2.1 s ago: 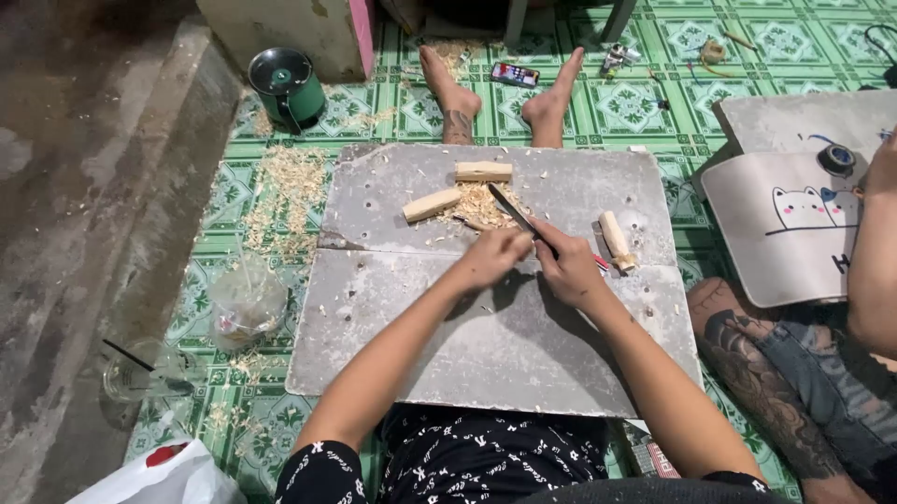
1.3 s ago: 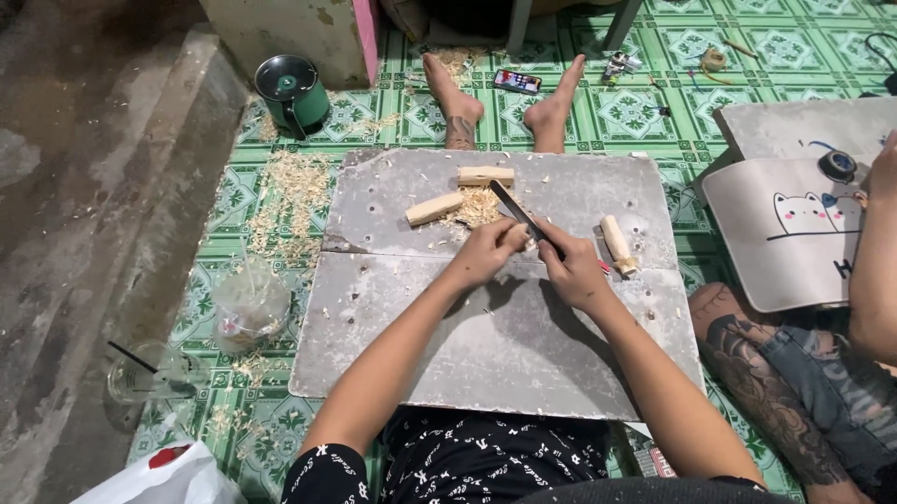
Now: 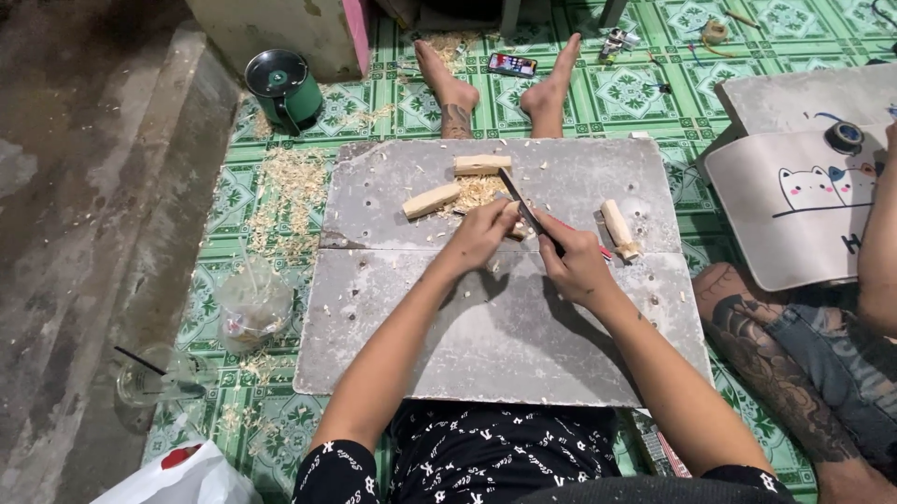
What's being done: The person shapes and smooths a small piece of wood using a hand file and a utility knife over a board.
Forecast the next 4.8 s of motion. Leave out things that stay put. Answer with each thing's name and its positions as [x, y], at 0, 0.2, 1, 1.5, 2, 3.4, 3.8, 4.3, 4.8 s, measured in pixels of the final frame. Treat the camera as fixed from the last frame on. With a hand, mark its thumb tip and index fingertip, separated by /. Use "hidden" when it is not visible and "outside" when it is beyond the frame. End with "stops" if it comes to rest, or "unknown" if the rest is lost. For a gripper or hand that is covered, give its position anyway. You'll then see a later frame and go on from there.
black flat hand file: [528, 211] [530, 210] [530, 212] [528, 213] [528, 215] [572, 187] [577, 208] [551, 195] [544, 203]
small carved wood piece: [510, 211] [527, 225] [533, 232] [528, 228] [523, 228] [493, 206] [498, 211] [507, 223] [503, 218]
left hand: [517, 214]/[515, 229] [532, 227]/[532, 244] [541, 234]/[536, 253] [533, 228]/[530, 245] [530, 230]/[525, 245] [498, 213]/[504, 218] [503, 215]/[509, 220] [518, 226]/[524, 218] [514, 223]/[517, 202]
right hand: [544, 240]/[529, 212] [549, 235]/[536, 212] [551, 235]/[538, 213] [546, 235]/[532, 211] [545, 240]/[531, 215] [586, 215]/[587, 202] [581, 224]/[584, 213] [566, 219]/[559, 202] [562, 226]/[553, 210]

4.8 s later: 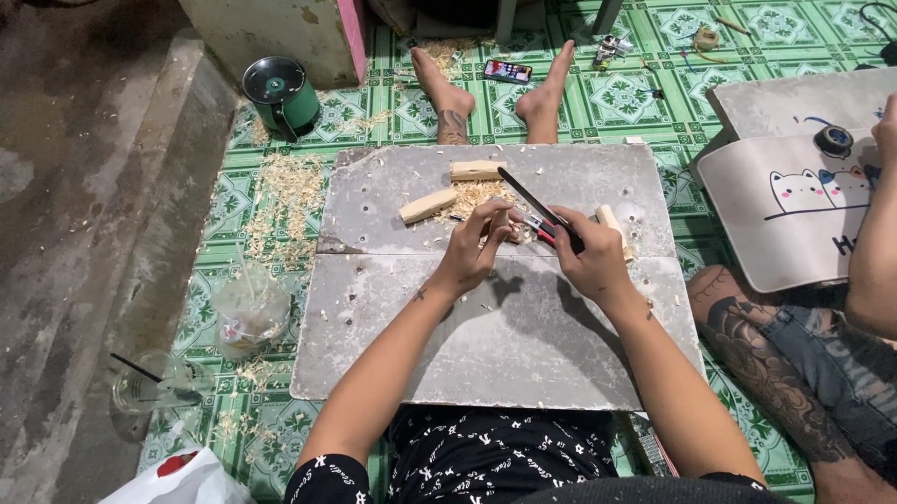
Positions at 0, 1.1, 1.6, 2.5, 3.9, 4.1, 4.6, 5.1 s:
black flat hand file: [540, 206] [518, 216] [523, 214] [523, 212] [523, 210] [524, 210] [527, 206] [530, 196]
small carved wood piece: [499, 221] [497, 213] [501, 209] [509, 212] [521, 226] [519, 225] [529, 231] [517, 224]
left hand: [510, 227]/[513, 206] [506, 216]/[507, 211] [508, 209]/[517, 220] [516, 212]/[515, 231] [528, 228]/[523, 243] [526, 224]/[522, 243] [535, 235]/[529, 247] [524, 227]/[522, 231]
right hand: [557, 228]/[549, 213] [532, 241]/[522, 218] [541, 235]/[531, 213] [533, 234]/[523, 210] [539, 232]/[530, 210] [537, 234]/[529, 211] [547, 228]/[538, 207] [550, 226]/[539, 201]

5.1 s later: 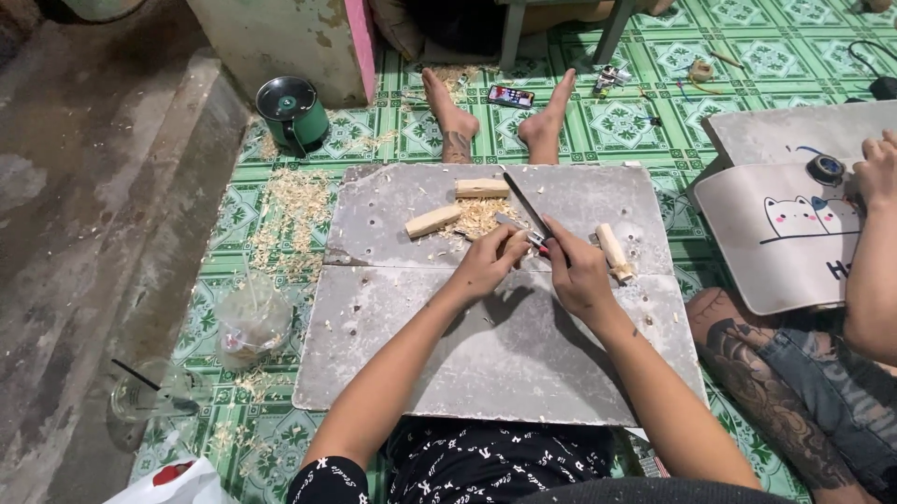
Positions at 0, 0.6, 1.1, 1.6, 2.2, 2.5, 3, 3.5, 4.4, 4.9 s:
black flat hand file: [533, 213] [514, 226] [512, 222] [512, 221] [549, 195] [577, 189] [567, 202] [567, 209] [530, 223] [523, 235]
small carved wood piece: [520, 239] [498, 229] [513, 240] [505, 236] [507, 232] [499, 243] [500, 246] [507, 252] [486, 222] [489, 221]
left hand: [526, 243]/[525, 246] [507, 233]/[503, 241] [520, 250]/[520, 258] [514, 246]/[508, 251] [520, 241]/[519, 234] [518, 244]/[518, 242] [523, 247]/[522, 243] [531, 261]/[533, 248] [507, 227]/[501, 211] [497, 225]/[490, 214]
right hand: [552, 242]/[541, 217] [535, 256]/[526, 237] [537, 255]/[523, 234] [535, 254]/[521, 234] [567, 231]/[556, 206] [587, 219]/[582, 192] [582, 228]/[577, 213] [588, 234]/[580, 221] [546, 249]/[533, 226] [537, 254]/[525, 234]

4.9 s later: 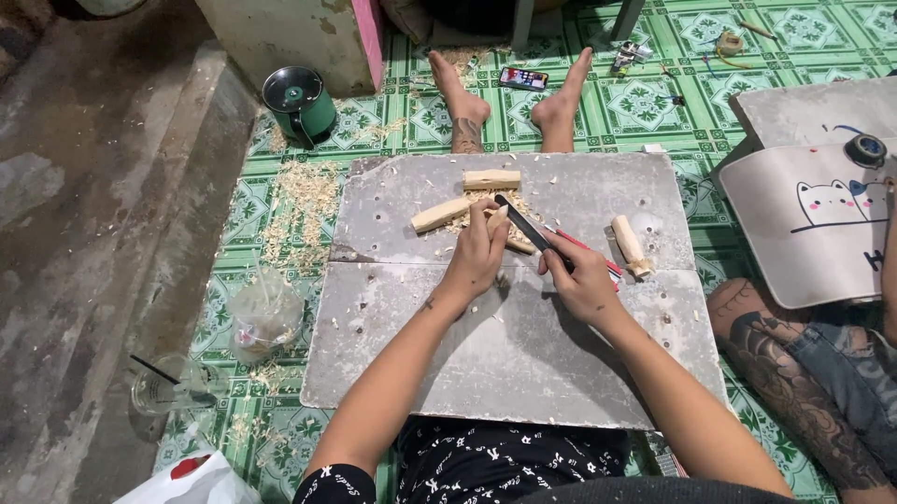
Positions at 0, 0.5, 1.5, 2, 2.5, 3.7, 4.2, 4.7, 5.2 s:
black flat hand file: [533, 232] [530, 236] [534, 227] [538, 224] [533, 228] [536, 230] [536, 228] [535, 228] [559, 212]
small carved wood piece: [496, 218] [499, 219] [519, 222] [537, 246] [538, 253] [525, 235] [531, 242] [535, 249] [527, 237]
left hand: [505, 223]/[498, 211] [508, 223]/[502, 223] [524, 224]/[520, 236] [539, 253]/[530, 267] [542, 264]/[534, 272] [530, 244]/[526, 254] [536, 251]/[528, 261] [540, 257]/[533, 268] [540, 238]/[537, 239]
right hand: [548, 252]/[535, 231] [545, 256]/[533, 234] [551, 247]/[541, 227] [556, 248]/[547, 227] [552, 254]/[542, 231] [554, 259]/[542, 235] [553, 259]/[542, 233] [555, 257]/[545, 232] [579, 248]/[565, 217]

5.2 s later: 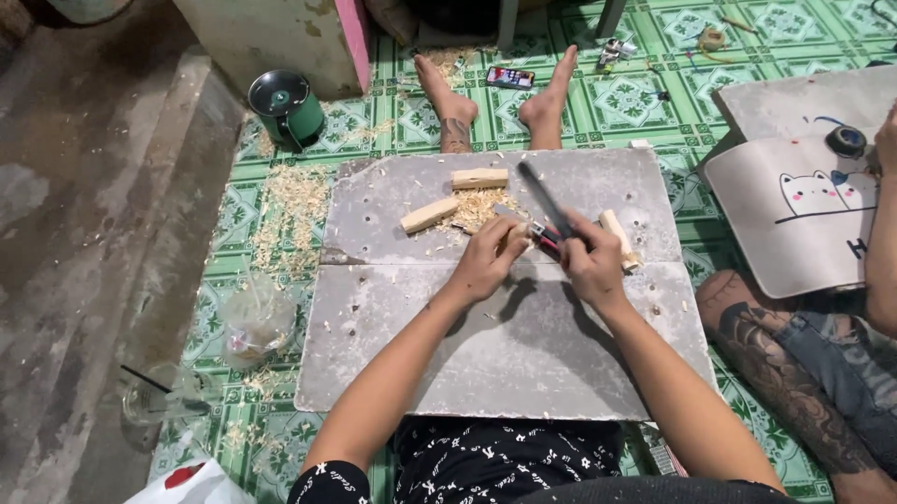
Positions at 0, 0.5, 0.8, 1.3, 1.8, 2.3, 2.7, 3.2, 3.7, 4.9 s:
black flat hand file: [549, 207] [555, 204] [552, 206] [546, 208] [542, 213] [536, 221] [528, 228] stops
left hand: [531, 234]/[528, 235] [534, 254]/[535, 241] [535, 254]/[537, 242] [528, 247]/[529, 221] [525, 247]/[523, 220] [521, 241]/[518, 224] [515, 232]/[521, 227] [516, 234]/[524, 247] [517, 233]/[521, 257] [516, 237]/[512, 267]
right hand: [571, 242]/[555, 212] [565, 233]/[559, 207] [562, 231]/[556, 207] [554, 235]/[551, 211] [553, 239]/[549, 216] [549, 239]/[538, 220] [545, 243]/[532, 229] stops

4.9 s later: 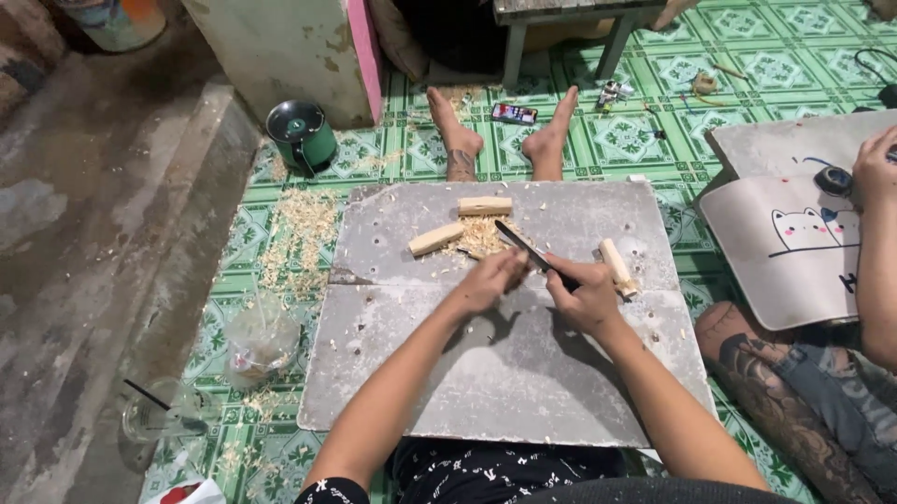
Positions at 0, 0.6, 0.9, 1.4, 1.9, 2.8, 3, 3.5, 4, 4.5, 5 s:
black flat hand file: [535, 255] [531, 254] [556, 239] [543, 244] [537, 248] stops
small carved wood piece: [516, 258] [518, 263] [503, 258] [505, 257] [506, 257] [501, 255] [499, 253] [504, 252] [504, 252] [502, 245] [522, 260]
left hand: [522, 260]/[518, 288] [524, 262]/[521, 291] [501, 251]/[516, 240] [505, 253]/[516, 244] [508, 253]/[520, 243] [517, 257]/[506, 243] [514, 253]/[502, 240] [519, 254]/[506, 241] [520, 258]/[510, 246] [514, 248]/[505, 236] [533, 269]/[524, 257]
right hand: [549, 271]/[541, 255] [546, 270]/[537, 256] [573, 255]/[562, 242] [558, 262]/[548, 248] [552, 265]/[541, 253] [541, 273]/[532, 256] [542, 271]/[534, 255] [540, 274]/[532, 256] [541, 278]/[533, 258] [539, 276]/[532, 256] [543, 274]/[540, 256]

